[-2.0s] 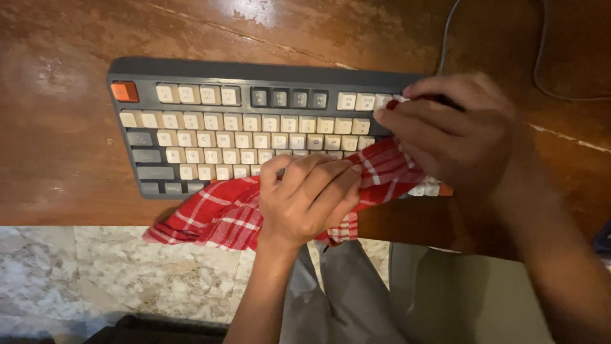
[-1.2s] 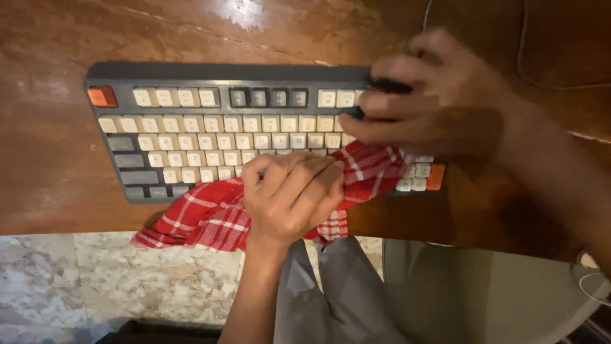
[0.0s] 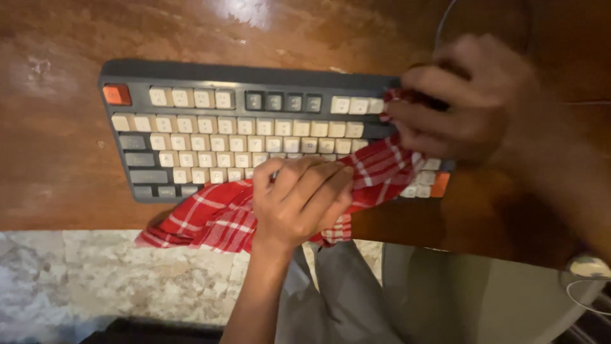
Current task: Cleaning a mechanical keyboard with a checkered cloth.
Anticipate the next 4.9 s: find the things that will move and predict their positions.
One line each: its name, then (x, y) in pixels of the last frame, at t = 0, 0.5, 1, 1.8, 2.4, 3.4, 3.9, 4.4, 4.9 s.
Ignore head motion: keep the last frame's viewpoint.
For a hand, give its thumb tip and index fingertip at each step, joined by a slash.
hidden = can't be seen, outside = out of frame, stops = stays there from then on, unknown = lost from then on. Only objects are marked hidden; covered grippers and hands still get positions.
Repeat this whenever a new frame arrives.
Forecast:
left hand: (347, 180)/(347, 171) (344, 174)/(346, 170) (350, 181)/(349, 176) (353, 188)/(353, 188) (358, 203)/(364, 193) (355, 198)/(360, 189) (354, 192)/(358, 189) (365, 198)/(348, 201) (352, 197)/(352, 196)
right hand: (408, 123)/(394, 108) (409, 115)/(399, 106) (408, 129)/(409, 124) (437, 143)/(446, 144) (414, 108)/(421, 95) (430, 111)/(426, 98) (441, 115)/(439, 98) (336, 140)/(324, 124) (303, 143)/(288, 117)

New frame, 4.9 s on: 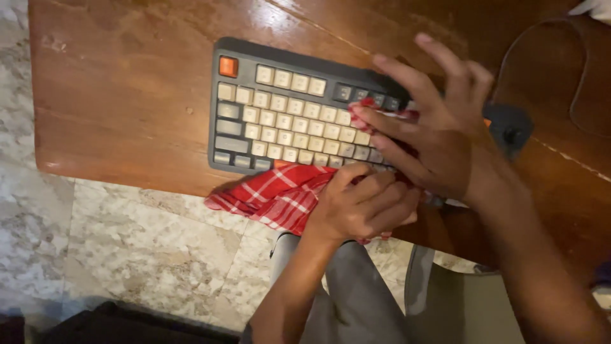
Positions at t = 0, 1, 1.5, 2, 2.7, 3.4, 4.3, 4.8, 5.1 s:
red and white checkered cloth: (305, 191) (290, 192) (287, 192) (285, 189) (301, 186) (307, 193) (323, 197) stops
left hand: (408, 195)/(412, 192) (409, 197)/(404, 189) (405, 205)/(391, 211) (406, 203)/(392, 198) (404, 205)/(394, 198) (397, 195)/(397, 199) (412, 203)/(414, 200) stops
right hand: (376, 141)/(366, 116) (302, 123)/(283, 96) (246, 115)/(237, 80) (256, 105)/(232, 83) (323, 96)/(303, 81) (464, 127)/(461, 119) (452, 171)/(458, 158) (461, 154)/(464, 146) (463, 146)/(468, 148)

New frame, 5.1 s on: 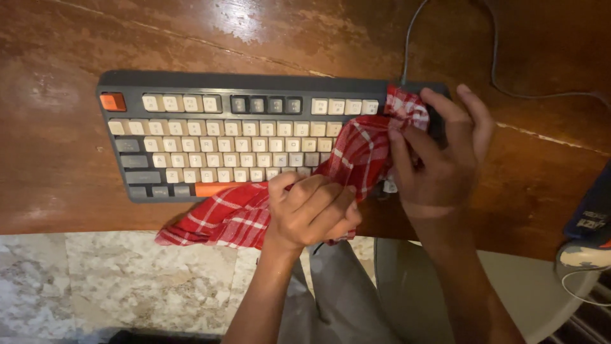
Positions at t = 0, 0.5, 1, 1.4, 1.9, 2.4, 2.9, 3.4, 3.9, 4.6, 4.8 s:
red and white checkered cloth: (261, 205) (261, 203) (262, 206) (262, 207) (265, 200) (282, 202) (289, 203) (295, 201) (310, 203) (305, 200) (300, 196)
left hand: (352, 195)/(351, 191) (351, 195)/(352, 190) (352, 195)/(353, 192) (353, 193)/(352, 195) (357, 197)/(355, 193) (380, 196)/(377, 202) (392, 204)/(394, 199) (397, 204)/(395, 198) (387, 197)/(392, 195) stops
right hand: (399, 130)/(403, 131) (387, 111)/(400, 88) (411, 101)/(415, 91) (398, 85)/(407, 80) (462, 147)/(460, 140) (420, 94)/(417, 66) (434, 111)/(428, 84) (433, 187)/(431, 156) (431, 131)/(437, 117) (429, 109)/(426, 98) (449, 124)/(446, 114)

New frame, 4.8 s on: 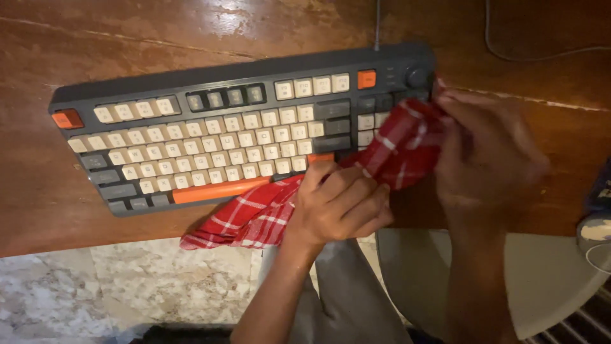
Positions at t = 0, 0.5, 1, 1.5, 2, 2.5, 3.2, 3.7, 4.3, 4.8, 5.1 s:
red and white checkered cloth: (284, 202) (285, 201) (281, 206) (290, 208) (298, 211) (298, 214) (300, 217) stops
left hand: (381, 194)/(381, 191) (383, 194)/(379, 198) (384, 199)/(379, 195) (384, 199)/(385, 192) (391, 222)/(384, 225) (394, 223)/(388, 225) (387, 220)/(381, 221) (385, 221)/(376, 222) stops
right hand: (443, 115)/(437, 105) (408, 67)/(407, 46) (409, 105)/(410, 94) (413, 164)/(413, 143) (426, 183)/(433, 178) (462, 182)/(477, 182) (387, 144)/(383, 128) (387, 151)/(381, 132) (386, 167)/(380, 147) (387, 166)/(378, 142) (399, 167)/(395, 152)

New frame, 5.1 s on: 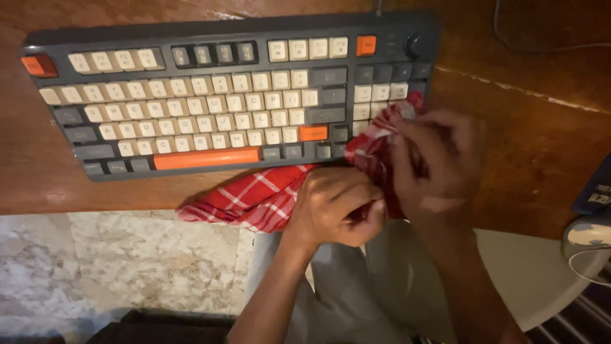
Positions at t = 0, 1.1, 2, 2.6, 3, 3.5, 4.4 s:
left hand: (378, 197)/(373, 197) (376, 201)/(371, 199) (376, 201)/(364, 201) (377, 200)/(370, 198) (374, 198)/(363, 199) (372, 202)/(368, 201) (378, 179)/(374, 176)
right hand: (400, 142)/(396, 124) (373, 110)/(407, 101) (365, 135)/(359, 112) (366, 152)/(364, 138) (362, 148)/(362, 129) (448, 175)/(482, 173) (423, 181)/(442, 184)

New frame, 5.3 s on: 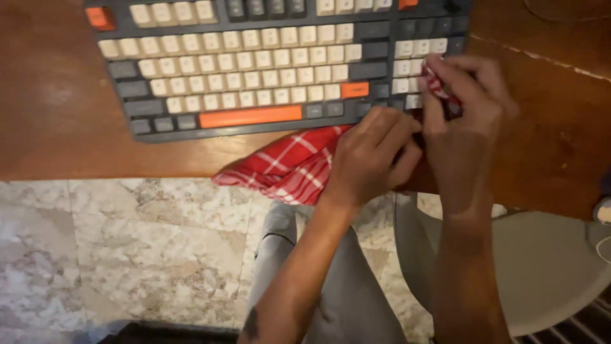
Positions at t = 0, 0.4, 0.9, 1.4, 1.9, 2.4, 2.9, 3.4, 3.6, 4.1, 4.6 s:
red and white checkered cloth: (320, 162) (327, 167) (333, 168) (330, 164) (326, 162) (312, 162) (311, 161) (313, 162) (315, 167) stops
left hand: (408, 133)/(412, 123) (404, 132)/(411, 125) (402, 128)/(414, 122) (398, 125)/(408, 118) (397, 123)/(405, 115) (394, 129)/(398, 117) (396, 132)/(396, 118) (403, 132)/(408, 101) (401, 123)/(405, 106) (405, 127)/(407, 117) (396, 128)/(400, 114)
right hand: (422, 86)/(433, 63) (429, 80)/(431, 73) (431, 85)/(423, 69) (433, 87)/(423, 70) (423, 73)/(410, 63) (420, 72)/(408, 54) (431, 80)/(404, 66) (421, 109)/(424, 102) (423, 103)/(427, 94) (412, 61)/(439, 53) (408, 55)/(443, 37)

